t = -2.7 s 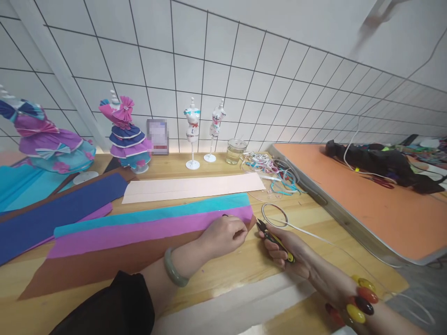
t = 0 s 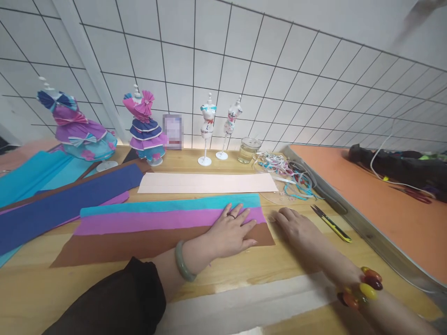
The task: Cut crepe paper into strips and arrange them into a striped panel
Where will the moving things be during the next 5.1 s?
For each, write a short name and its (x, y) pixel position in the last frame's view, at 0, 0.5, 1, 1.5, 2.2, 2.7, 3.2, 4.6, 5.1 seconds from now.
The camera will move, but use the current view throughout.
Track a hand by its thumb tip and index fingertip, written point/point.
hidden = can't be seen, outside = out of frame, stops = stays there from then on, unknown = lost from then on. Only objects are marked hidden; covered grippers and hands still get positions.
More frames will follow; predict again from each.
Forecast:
thin white tape roll: hidden (293, 216) (288, 219) (301, 221) stops
turquoise, purple and brown striped paper panel: (171, 224) (171, 224) (171, 224) (171, 224) (171, 224) (171, 224) (182, 229) (193, 220) (193, 220)
pale pink crepe paper strip: (234, 307) (234, 307) (234, 307) (234, 307) (234, 307) (234, 307) (234, 307) (222, 285) (217, 284)
right hand: (283, 225)/(274, 223) (296, 225)/(287, 222) (294, 224)/(288, 209) (276, 234)/(265, 227) (284, 233)/(272, 225) (255, 208)/(252, 199) (261, 199)/(258, 191) (279, 268)/(284, 270) unknown

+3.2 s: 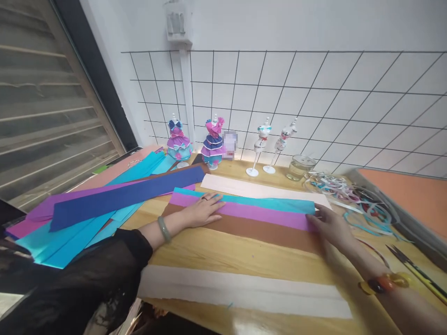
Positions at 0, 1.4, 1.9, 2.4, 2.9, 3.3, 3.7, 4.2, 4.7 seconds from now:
thin white tape roll: (369, 258) (369, 258) (369, 258) (369, 258) (369, 258) (369, 258) (350, 247) (372, 256) (323, 231)
turquoise, purple and brown striped paper panel: (237, 214) (247, 208) stops
pale pink crepe paper strip: (237, 290) (262, 275) (257, 272) (252, 269) (239, 252) (232, 250) stops
left hand: (222, 218)/(227, 204) (219, 261)/(218, 249) (197, 225)/(195, 228) (183, 239)/(183, 238) (175, 223)/(177, 219) (193, 212)/(192, 205) (238, 230)/(240, 230) (267, 253)/(268, 255) (301, 249)/(305, 265)
right hand: (310, 214)/(308, 206) (326, 279)/(333, 286) unknown

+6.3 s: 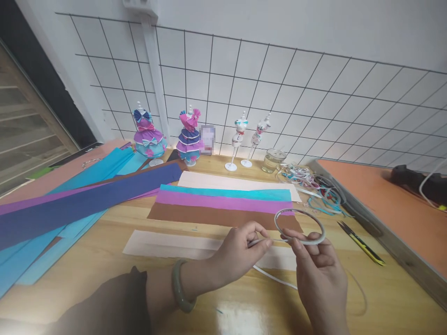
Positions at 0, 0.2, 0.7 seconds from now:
thin white tape roll: (300, 226) (301, 228) (313, 262)
left hand: (272, 242)/(268, 243) (268, 242)/(268, 248) (256, 247)/(253, 251)
right hand: (294, 240)/(306, 238) (303, 239)/(307, 240) (312, 276)/(307, 279)

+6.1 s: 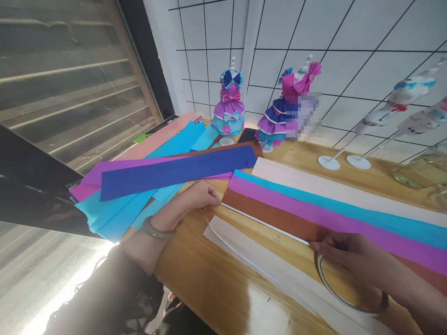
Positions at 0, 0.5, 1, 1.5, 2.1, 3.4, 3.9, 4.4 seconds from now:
left hand: (218, 204)/(217, 207) (218, 204)/(216, 206) (219, 204)/(215, 205) (219, 203)/(214, 205) (219, 203)/(213, 206) (263, 238)/(262, 226) (266, 248)/(259, 230) (282, 271)/(285, 231)

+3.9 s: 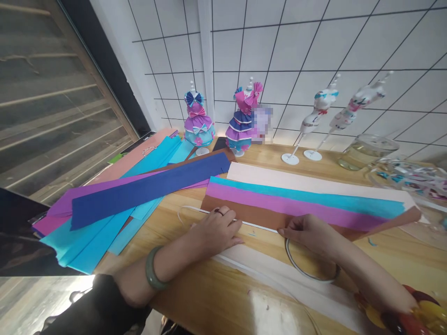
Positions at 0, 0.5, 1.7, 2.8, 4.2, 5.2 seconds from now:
thin white tape roll: (312, 255) (312, 255) (312, 254) (362, 268) (377, 276) (376, 276)
left hand: (242, 245)/(235, 229) (256, 262)/(257, 226) (279, 255)/(274, 239) (283, 259)/(281, 238) stops
right hand: (280, 231)/(297, 239) (281, 232)/(296, 238) (284, 230)/(299, 241) (332, 241)/(345, 251) (338, 245)/(353, 254) (338, 247)/(352, 254)

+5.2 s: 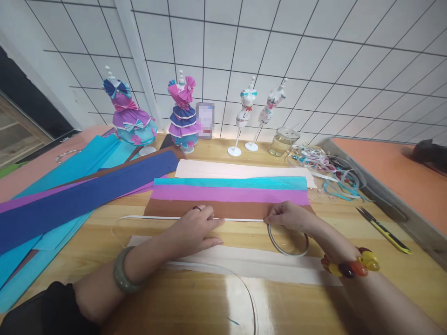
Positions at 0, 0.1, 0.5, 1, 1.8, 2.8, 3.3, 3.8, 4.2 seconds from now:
thin white tape roll: (288, 235) (288, 235) (287, 234) (286, 233) (340, 236) (347, 238) (347, 237) (347, 234) (349, 234)
left hand: (222, 242)/(224, 224) (223, 242)/(224, 224) (242, 248)/(230, 226) (272, 243)/(260, 228) (274, 242)/(261, 231) (273, 240)/(263, 229) (273, 240)/(264, 229) (273, 243)/(267, 227) (275, 245)/(267, 225)
right hand: (266, 221)/(275, 224) (267, 221)/(275, 224) (265, 218)/(270, 221) (265, 217)/(268, 219) (313, 218)/(323, 224) (323, 220)/(328, 227) (321, 220)/(330, 227) (320, 222)/(331, 225) (322, 222)/(337, 225)

